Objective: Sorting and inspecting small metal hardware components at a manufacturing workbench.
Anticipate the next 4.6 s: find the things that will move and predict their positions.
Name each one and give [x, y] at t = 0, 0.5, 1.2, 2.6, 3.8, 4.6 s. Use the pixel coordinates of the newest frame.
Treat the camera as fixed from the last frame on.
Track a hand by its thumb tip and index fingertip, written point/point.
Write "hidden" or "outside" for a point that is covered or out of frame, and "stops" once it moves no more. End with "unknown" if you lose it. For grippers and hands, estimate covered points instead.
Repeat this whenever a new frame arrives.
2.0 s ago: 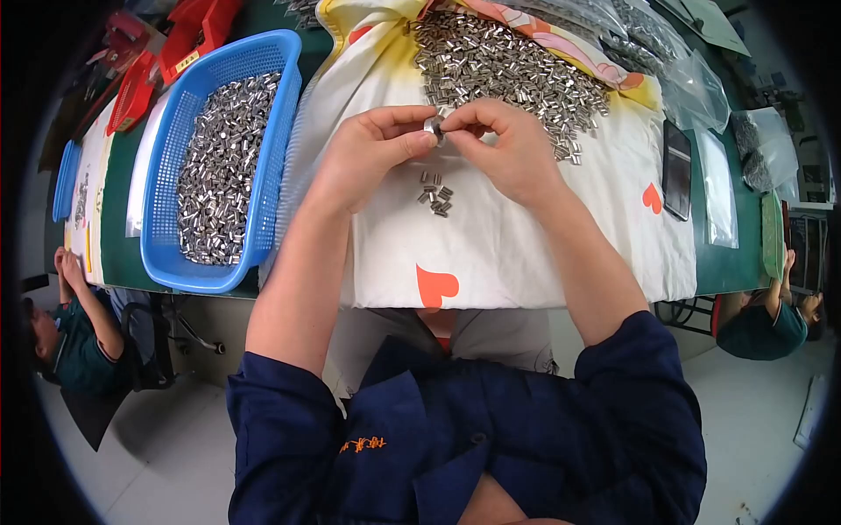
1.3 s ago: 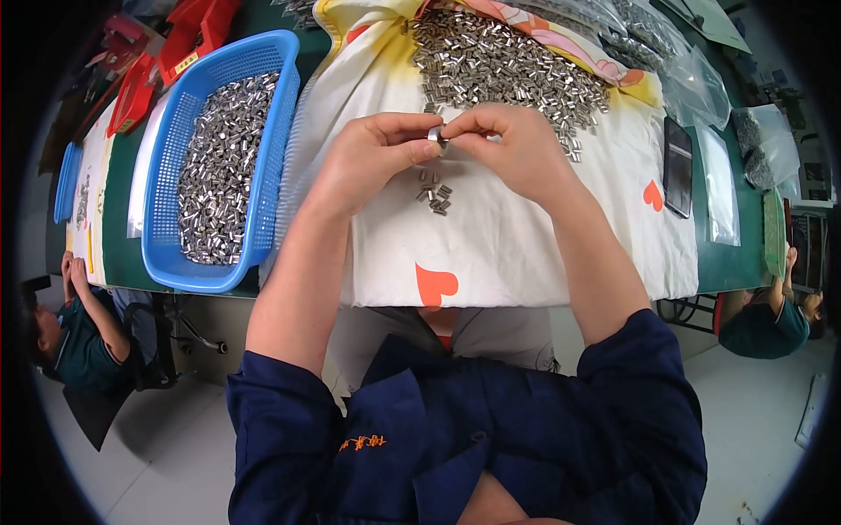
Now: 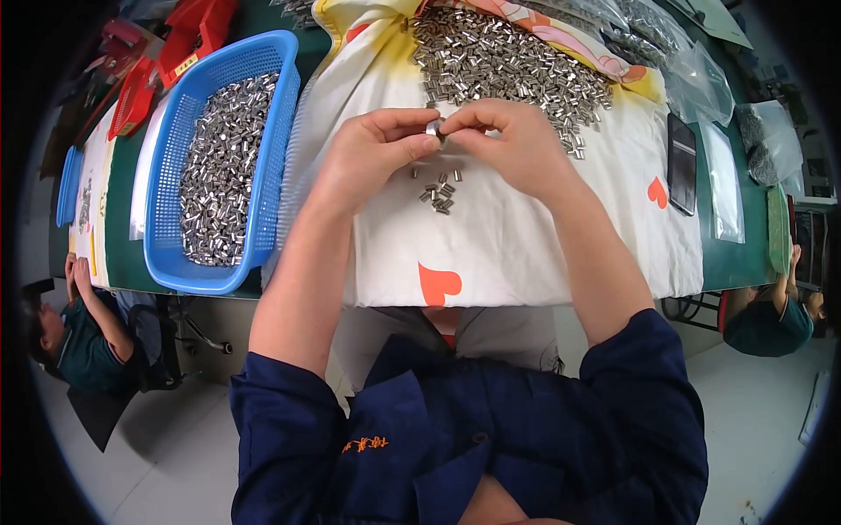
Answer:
round metal ring gauge: [434, 129] [432, 151] [434, 147] [405, 91] [401, 125] [430, 156]
left hand: [430, 136]/[432, 112] [424, 159]/[434, 130] [424, 158]/[434, 129] [391, 92]/[394, 76] [397, 136]/[399, 108] [420, 169]/[430, 136]
right hand: [455, 138]/[453, 129] [577, 80]/[604, 50] [655, 146]/[693, 146] [445, 111]/[436, 105] [430, 128]/[429, 119] [453, 117]/[454, 107]

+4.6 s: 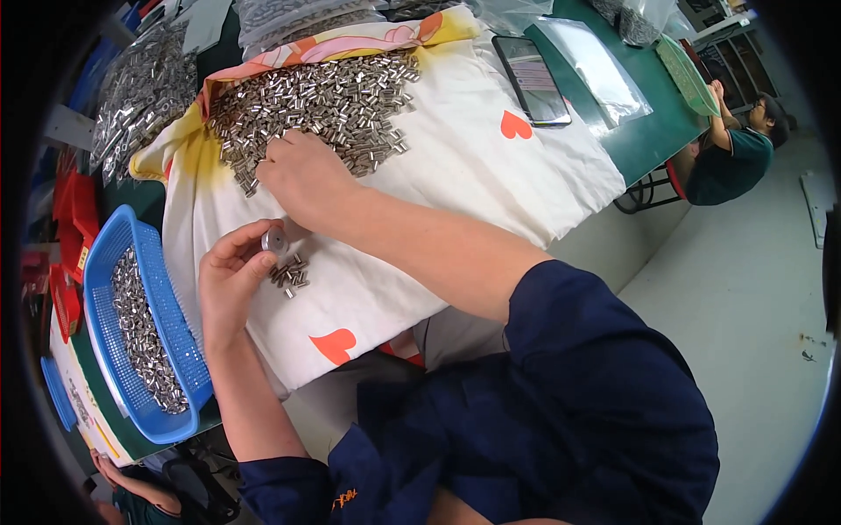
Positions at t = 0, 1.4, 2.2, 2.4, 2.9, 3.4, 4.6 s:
round metal ring gauge: [275, 240] [257, 212] [254, 210] [253, 210] [263, 216] [283, 226] [252, 208]
left hand: [272, 257]/[266, 223] [260, 226]/[256, 198] [252, 224]/[247, 195] [251, 223]/[248, 198] [260, 227]/[256, 202] [281, 241]/[280, 214] [251, 222]/[246, 196]
right hand: [278, 191]/[275, 182] [267, 212]/[267, 199] [273, 196]/[270, 191] [269, 207]/[263, 201] [275, 209]/[271, 202] [294, 181]/[298, 173] [298, 228]/[295, 225]

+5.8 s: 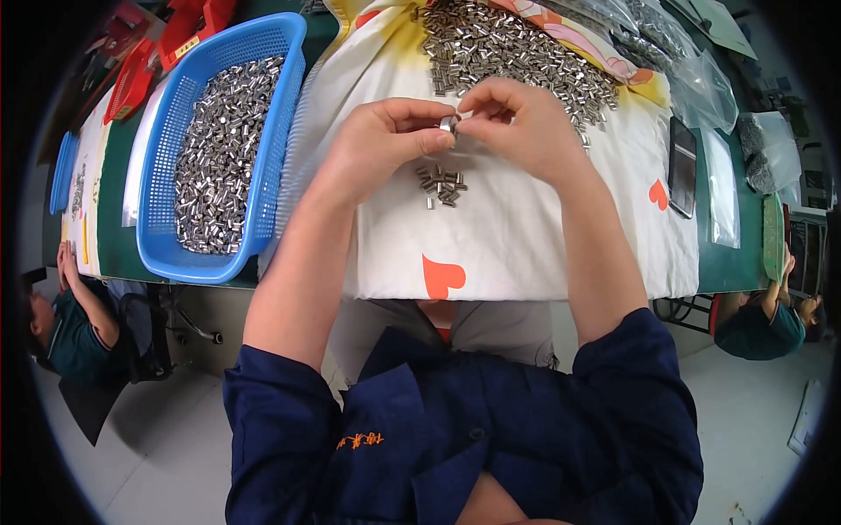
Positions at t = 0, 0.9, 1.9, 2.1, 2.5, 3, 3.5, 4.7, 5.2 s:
round metal ring gauge: [449, 125] [442, 114] [436, 115] [433, 112] [433, 117] [432, 119] [422, 120] [409, 107] [477, 119]
left hand: [445, 135]/[449, 112] [438, 124]/[438, 102] [430, 124]/[434, 101] [427, 122]/[432, 97] [424, 126]/[431, 100] [425, 131]/[428, 103] [417, 132]/[421, 104] [392, 92]/[401, 92] [471, 124]/[476, 113]
right hand: [472, 119]/[468, 107] [463, 121]/[463, 113] [463, 124]/[460, 115] [468, 118]/[465, 110] [461, 124]/[458, 116] [463, 123]/[456, 117] [459, 121]/[453, 116] [472, 119]/[469, 110] [506, 138]/[491, 111]

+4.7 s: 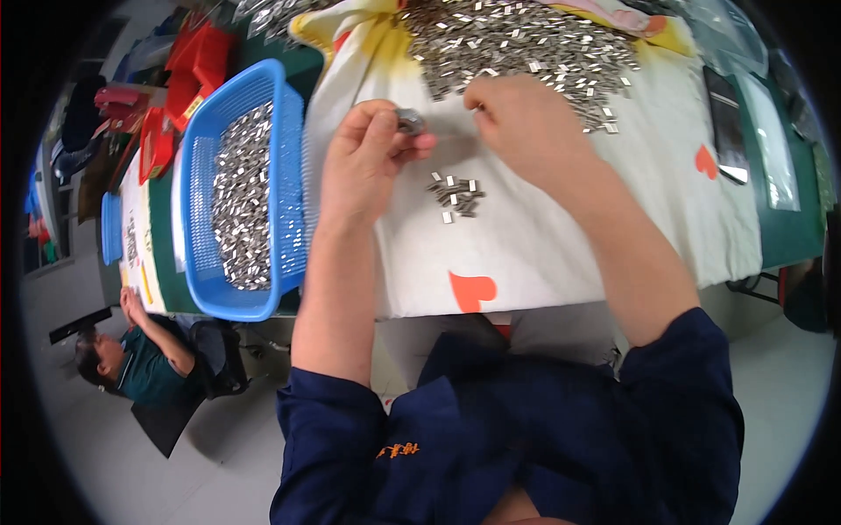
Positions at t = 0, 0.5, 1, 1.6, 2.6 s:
round metal ring gauge: [409, 122] [476, 120] [681, 158] [714, 179] [674, 181]
left hand: [386, 112]/[397, 108] [473, 125]/[478, 112] [684, 163]/[684, 156] [708, 187]/[710, 169] [677, 207]/[683, 178]
right hand: [480, 117]/[475, 108] [507, 137]/[489, 108] [710, 158]/[676, 129] [720, 198]/[716, 166] [704, 169]/[675, 143]

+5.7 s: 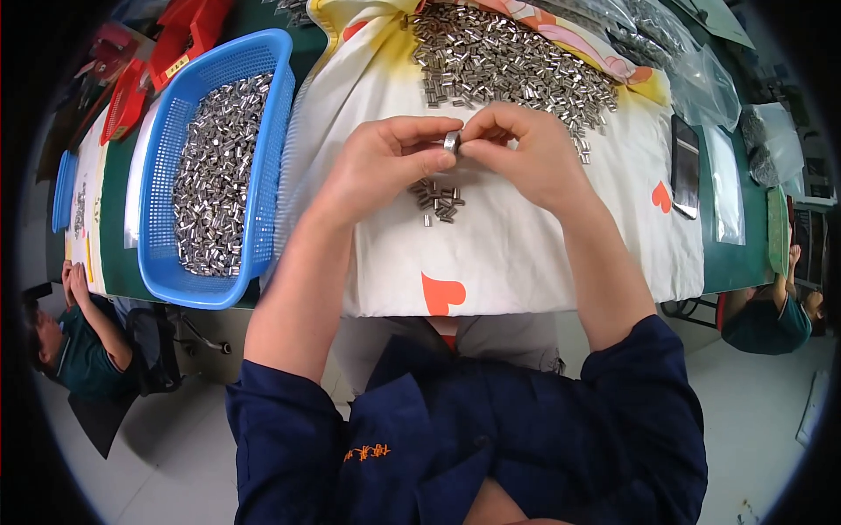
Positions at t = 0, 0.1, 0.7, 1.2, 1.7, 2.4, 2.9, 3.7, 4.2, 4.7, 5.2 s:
round metal ring gauge: [452, 143] [458, 146] [450, 126] [450, 131] [463, 157] [448, 130] [458, 145] [453, 133] [458, 141] [458, 131] [456, 140]
left hand: [448, 154]/[455, 123] [451, 159]/[461, 130] [445, 138]/[451, 106] [446, 145]/[449, 115] [457, 173]/[466, 145] [443, 144]/[444, 116] [449, 157]/[456, 131] [446, 145]/[454, 115] [449, 154]/[458, 127] [451, 143]/[457, 119] [450, 154]/[456, 129]
right hand: [475, 141]/[471, 131] [484, 131]/[479, 120] [477, 131]/[476, 124] [473, 139]/[470, 128] [470, 115]/[466, 104] [464, 138]/[465, 129] [508, 104]/[509, 98] [471, 143]/[468, 128] [476, 153]/[475, 128] [474, 143]/[476, 114] [492, 118]/[498, 101]

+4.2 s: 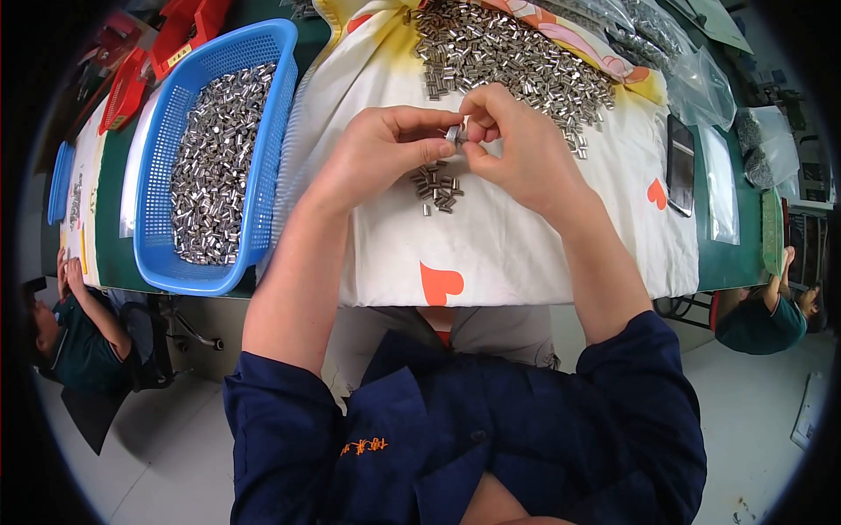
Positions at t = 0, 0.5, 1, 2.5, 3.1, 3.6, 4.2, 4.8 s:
round metal ring gauge: [456, 134] [456, 124] [454, 133] [452, 150] [470, 167] [473, 166] [464, 161] [466, 158]
left hand: [446, 146]/[456, 121] [449, 136]/[455, 112] [448, 146]/[454, 122] [446, 160]/[453, 135] [463, 183]/[472, 158] [462, 181]/[471, 156] [450, 177]/[463, 152] [453, 173]/[467, 150]
right hand: [473, 146]/[473, 121] [472, 135]/[475, 107] [490, 112]/[496, 95] [499, 108]/[499, 86] [501, 113]/[491, 52] [579, 162]/[595, 116] [606, 215]/[619, 175] [586, 159]/[580, 149]

